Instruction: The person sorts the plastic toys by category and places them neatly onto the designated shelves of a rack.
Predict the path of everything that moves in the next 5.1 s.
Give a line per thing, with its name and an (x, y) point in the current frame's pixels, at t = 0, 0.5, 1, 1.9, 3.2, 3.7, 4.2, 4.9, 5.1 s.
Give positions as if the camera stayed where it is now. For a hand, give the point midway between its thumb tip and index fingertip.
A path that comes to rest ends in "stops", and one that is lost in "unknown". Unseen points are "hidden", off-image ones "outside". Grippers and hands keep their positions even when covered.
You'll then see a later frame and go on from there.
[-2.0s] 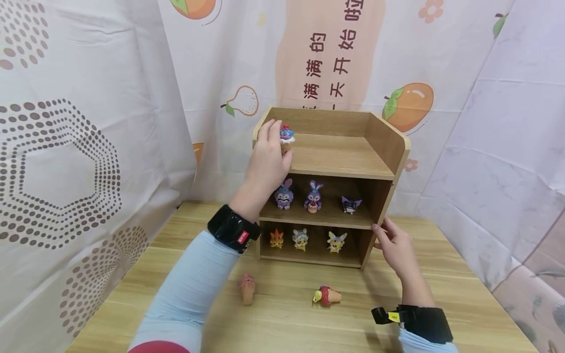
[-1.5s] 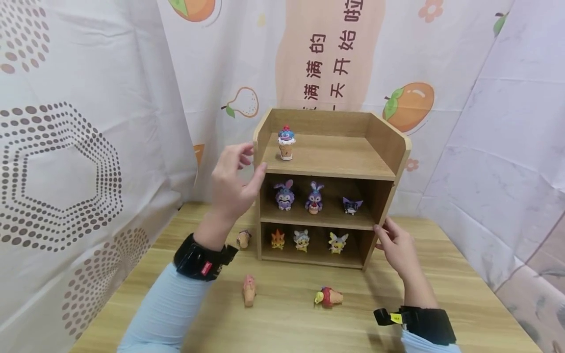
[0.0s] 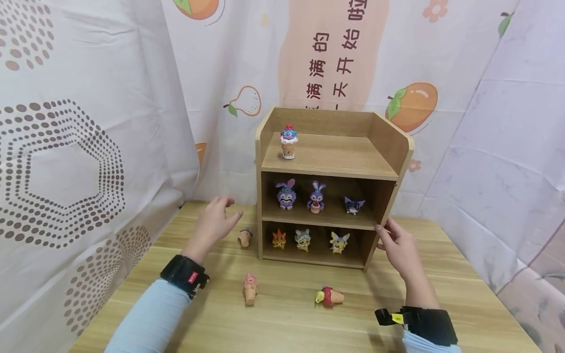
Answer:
blue Stitch ice cream cone toy: (245, 237) (245, 237) (245, 237) (246, 238) (247, 235) (245, 234) (242, 225) (241, 209) (239, 205)
left hand: (241, 208) (247, 218) (248, 223) (249, 233) (251, 241) (250, 241) (248, 228) (248, 207) (247, 203)

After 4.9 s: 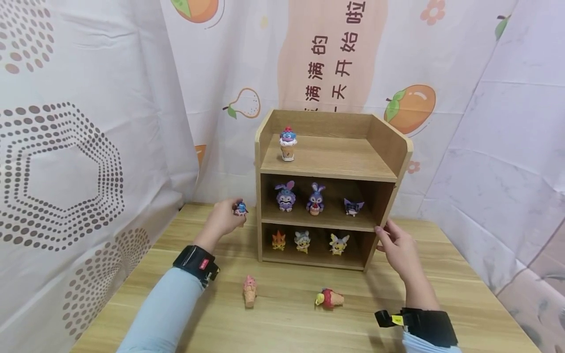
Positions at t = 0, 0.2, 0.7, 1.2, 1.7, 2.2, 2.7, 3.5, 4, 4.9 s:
blue Stitch ice cream cone toy: (240, 211) (239, 207) (237, 203) (237, 201) (240, 201) (255, 203) (273, 202) (293, 181) (308, 163) (313, 140)
left hand: (247, 209) (246, 205) (244, 200) (243, 197) (246, 198) (262, 204) (280, 201) (304, 175) (319, 159) (323, 137)

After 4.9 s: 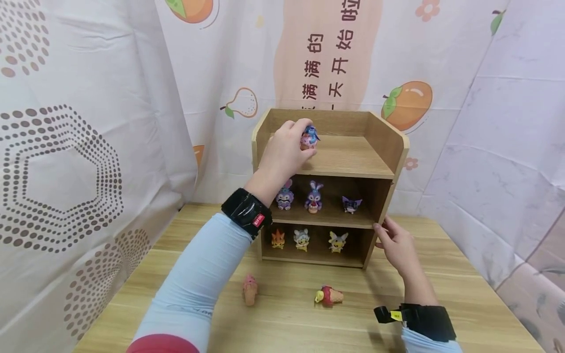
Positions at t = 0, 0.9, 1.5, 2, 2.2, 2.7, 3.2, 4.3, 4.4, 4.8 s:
left hand: (319, 135) (316, 140) (313, 141) (312, 136) (314, 134) (309, 142) (298, 164) (289, 237) (287, 241) (278, 252)

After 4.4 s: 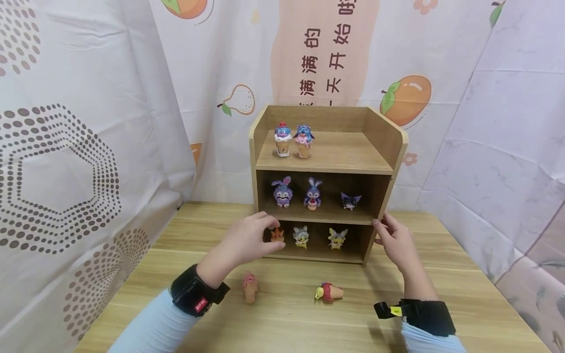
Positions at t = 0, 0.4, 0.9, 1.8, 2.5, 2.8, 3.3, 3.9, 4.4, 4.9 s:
pink ice cream cone toy: (250, 288) (250, 288) (250, 288) (250, 294) (252, 288) (256, 279) (263, 262) (272, 248) (278, 238) (288, 223)
left hand: (286, 239) (277, 250) (267, 268) (259, 288) (262, 286) (263, 278) (269, 266) (282, 250) (286, 236) (297, 222)

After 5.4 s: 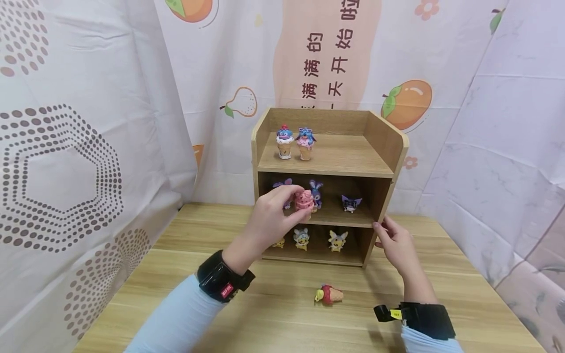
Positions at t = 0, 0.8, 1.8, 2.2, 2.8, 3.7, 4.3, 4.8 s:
pink ice cream cone toy: (305, 203) (316, 181) (324, 142) (331, 139) (334, 138) (330, 142) stops
left hand: (312, 203) (326, 178) (335, 139) (341, 137) stops

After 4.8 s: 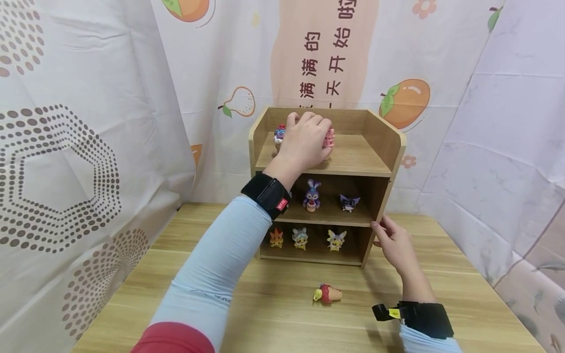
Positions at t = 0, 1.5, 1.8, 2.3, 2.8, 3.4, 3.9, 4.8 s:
left hand: (336, 135) (338, 226) (332, 255) (325, 283) (325, 291) (324, 293) (327, 303) (325, 291)

